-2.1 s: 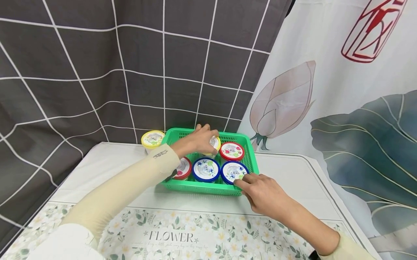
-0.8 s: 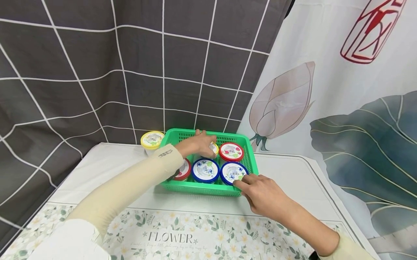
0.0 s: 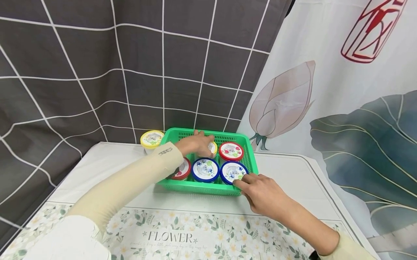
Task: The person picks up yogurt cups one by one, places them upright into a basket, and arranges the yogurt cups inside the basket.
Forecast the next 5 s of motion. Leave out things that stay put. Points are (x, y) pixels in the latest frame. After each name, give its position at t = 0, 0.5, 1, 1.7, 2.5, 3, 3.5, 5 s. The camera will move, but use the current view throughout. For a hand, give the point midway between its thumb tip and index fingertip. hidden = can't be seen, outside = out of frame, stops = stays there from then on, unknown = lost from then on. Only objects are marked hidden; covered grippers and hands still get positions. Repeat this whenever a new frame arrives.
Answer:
left hand: (217, 147) (217, 147) (210, 141) (184, 131) (161, 133) (162, 138) (162, 140) (158, 139)

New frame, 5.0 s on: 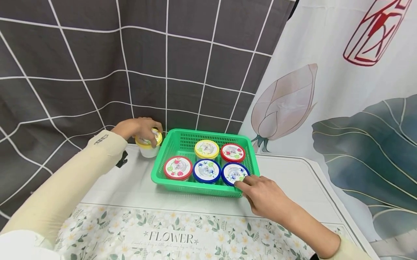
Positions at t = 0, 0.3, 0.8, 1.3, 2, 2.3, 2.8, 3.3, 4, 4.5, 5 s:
yogurt cup with yellow lid: (149, 142) (145, 141) (143, 135) (148, 127) (156, 124) (163, 126) (175, 129) (182, 133) (186, 141) (183, 144) (182, 146)
left hand: (160, 139) (157, 137) (155, 132) (159, 124) (168, 121) (175, 123) (186, 128) (193, 133) (197, 141) (194, 144) (193, 146)

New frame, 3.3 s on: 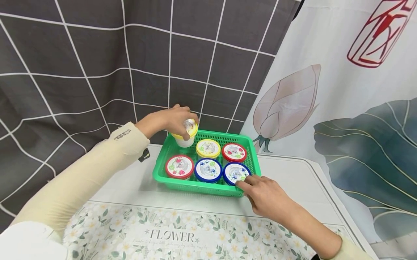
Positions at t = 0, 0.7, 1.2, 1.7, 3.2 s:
yogurt cup with yellow lid: (185, 132) (188, 140) (185, 144) (184, 145) hidden
left hand: (195, 132) (199, 140) (196, 143) (195, 146) unknown

